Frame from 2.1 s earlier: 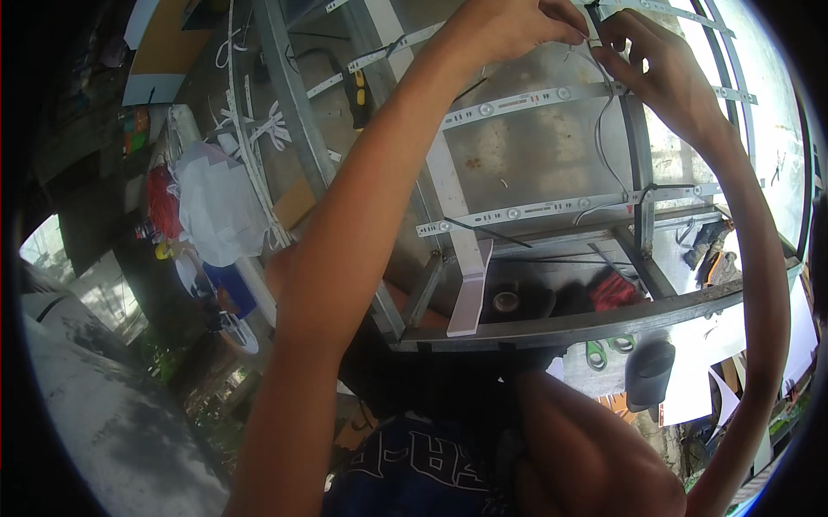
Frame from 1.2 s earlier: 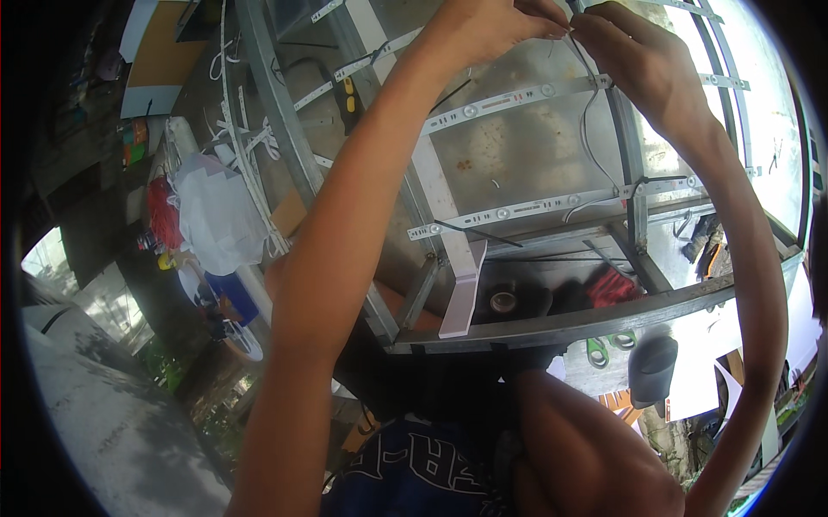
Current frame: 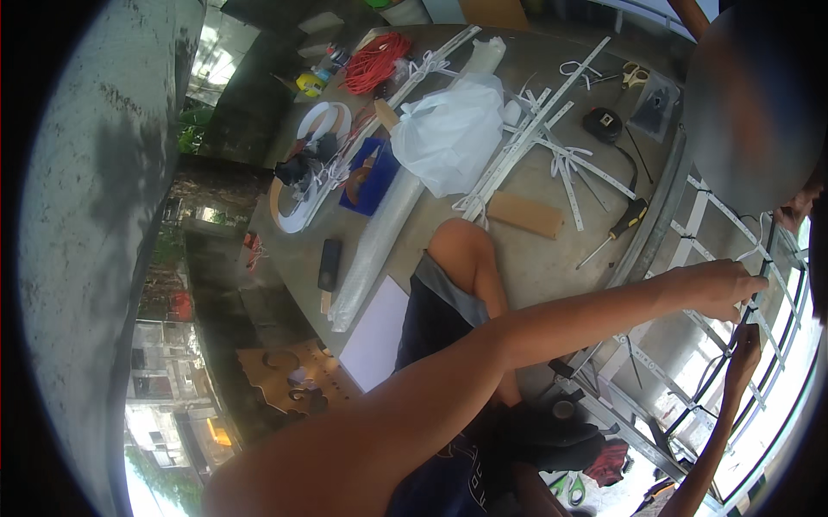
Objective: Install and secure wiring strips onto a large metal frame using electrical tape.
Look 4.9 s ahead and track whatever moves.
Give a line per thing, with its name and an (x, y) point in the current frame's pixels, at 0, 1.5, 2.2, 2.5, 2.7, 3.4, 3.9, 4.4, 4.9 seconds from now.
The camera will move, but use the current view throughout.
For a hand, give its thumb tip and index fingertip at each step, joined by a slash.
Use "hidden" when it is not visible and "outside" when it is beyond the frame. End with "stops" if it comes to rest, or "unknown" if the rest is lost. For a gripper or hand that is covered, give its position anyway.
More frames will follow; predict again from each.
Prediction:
green-handled scissors: (569, 486) (569, 486) (569, 486) (569, 486) (568, 491) outside (685, 475) (710, 364) (701, 362)
left hand: (730, 323)/(746, 298) (411, 243)/(409, 228) (430, 279)/(426, 260) (421, 274)/(418, 259) (404, 246)/(401, 236) (739, 353)/(750, 341) (732, 300)/(749, 288) (750, 295)/(747, 284) (754, 295)/(753, 287)
right hand: (748, 327)/(742, 335) (736, 353)/(730, 387) (601, 467)/(592, 475) outside outside outside (681, 492)/(726, 478) (721, 411)/(752, 390) (717, 412)/(745, 389)

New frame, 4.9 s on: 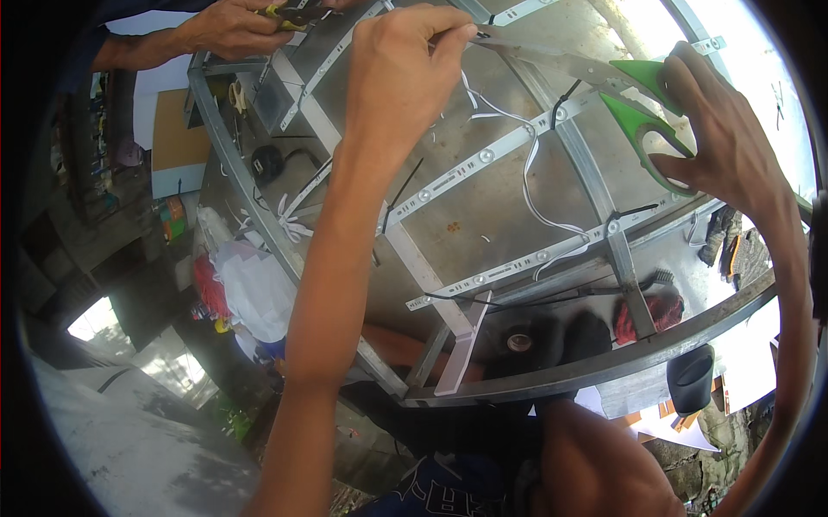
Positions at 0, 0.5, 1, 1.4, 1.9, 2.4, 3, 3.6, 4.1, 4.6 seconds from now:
green-handled scissors: (621, 88) (605, 84) (604, 83) (638, 69) (575, 4) (578, 7) (544, 0) (531, 2) stops
left hand: (474, 30)/(464, 27) (467, 27)/(466, 21) (467, 26)/(465, 20) outside (410, 3)/(410, 3) outside outside outside outside outside
right hand: (681, 145)/(670, 83) (667, 140)/(654, 79) (661, 132)/(654, 77) (696, 140)/(679, 62) (623, 50)/outside (643, 59)/outside (586, 48)/(603, 0) (577, 42)/outside (575, 42)/(599, 0) (578, 44)/(599, 2)

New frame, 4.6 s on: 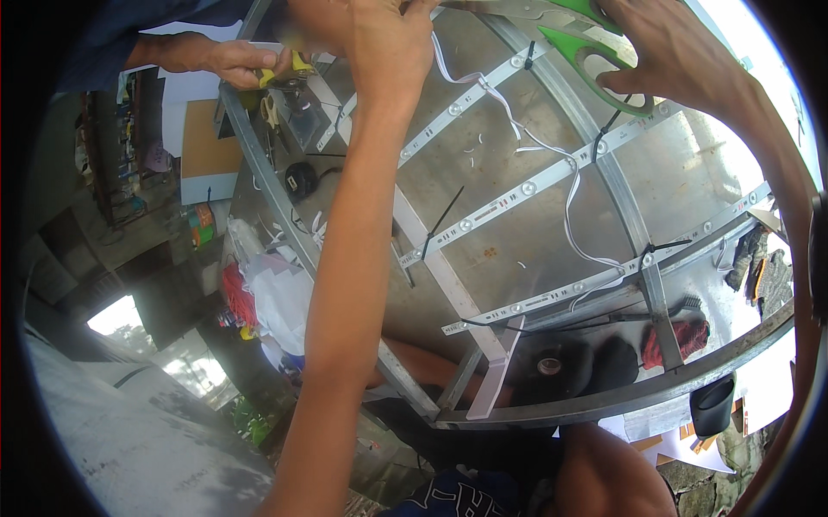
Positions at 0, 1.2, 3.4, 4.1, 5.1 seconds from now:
green-handled scissors: (565, 23) (747, 64) (692, 300) (705, 353) (701, 370)
left hand: outside outside (666, 204)/(664, 195) (527, 288)/(539, 283) (594, 436)/(605, 429)

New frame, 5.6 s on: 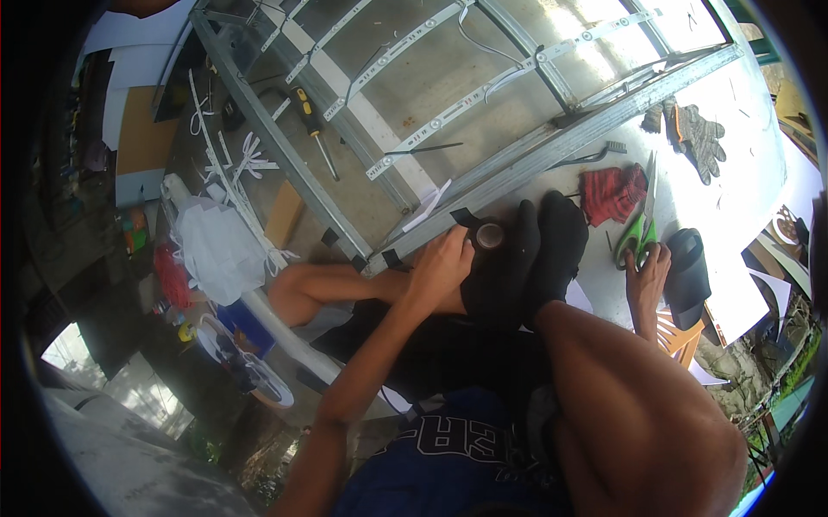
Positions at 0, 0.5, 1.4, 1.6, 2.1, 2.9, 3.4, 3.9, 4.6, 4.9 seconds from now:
left hand: (472, 249)/(472, 228) (488, 244)/(479, 217) (469, 227)/(462, 212) (462, 230)/(448, 226) (473, 233)/(452, 240) (488, 231)/(480, 217) (493, 232)/(484, 216) (517, 300)/(516, 286) (450, 246)/(448, 226) (452, 225)/(447, 199)
right hand: (633, 252)/(651, 245) (616, 241)/(631, 226) (582, 217)/(587, 205) (577, 198)/(578, 184) (559, 178)/(553, 161) (626, 169)/(628, 151) (596, 186)/(597, 179) (587, 180)/(589, 178) (504, 255)/(507, 255) (510, 252)/(509, 254)

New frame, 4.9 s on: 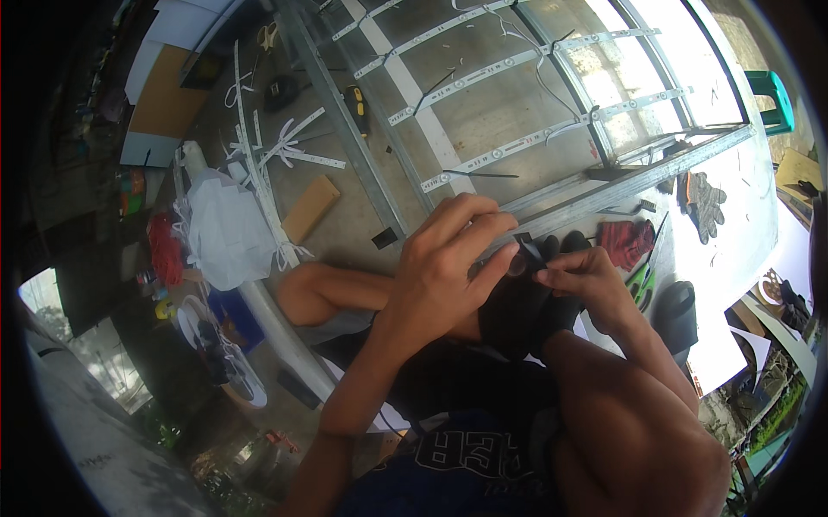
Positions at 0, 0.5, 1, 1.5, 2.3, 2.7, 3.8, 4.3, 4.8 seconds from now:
white electrical wire: (538, 71) (536, 70) (540, 81) (546, 83) (549, 86) (547, 85) (533, 87) stops
left hand: (509, 245)/(512, 220) (476, 36)/(494, 27) (493, 41)/(506, 33) (504, 39)/(509, 33) (507, 44)/(518, 35) (509, 54)/(517, 37) (493, 46)/(495, 55) (497, 41)/(501, 50) (497, 40)/(500, 51)
right hand: (541, 280)/(538, 282) (593, 211)/(589, 201) (548, 32)/(543, 22) (527, 37)/(516, 27) (531, 38)/(513, 23) (537, 44)/(531, 12) (508, 46)/(496, 38) (510, 46)/(498, 37) (509, 40)/(492, 30)

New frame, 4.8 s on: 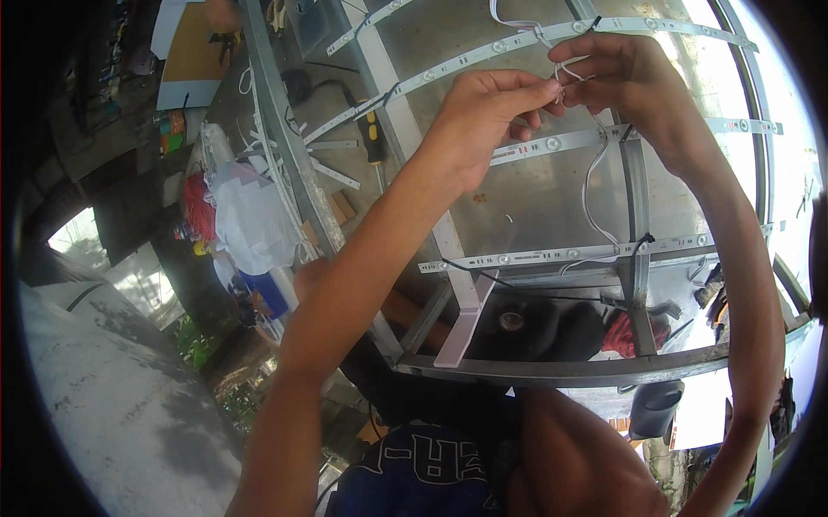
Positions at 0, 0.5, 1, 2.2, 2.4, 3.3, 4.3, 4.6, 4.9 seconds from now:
white electrical wire: (593, 165) (591, 165) (592, 164) (586, 163) stops
left hand: (556, 88)/(558, 99) (547, 92)/(550, 77) (542, 98)/(558, 88) (542, 94)/(548, 83) (548, 92)/(549, 81) (505, 81)/(507, 71) (543, 84)/(537, 77) (544, 85)/(544, 101) (548, 110)/(543, 85)

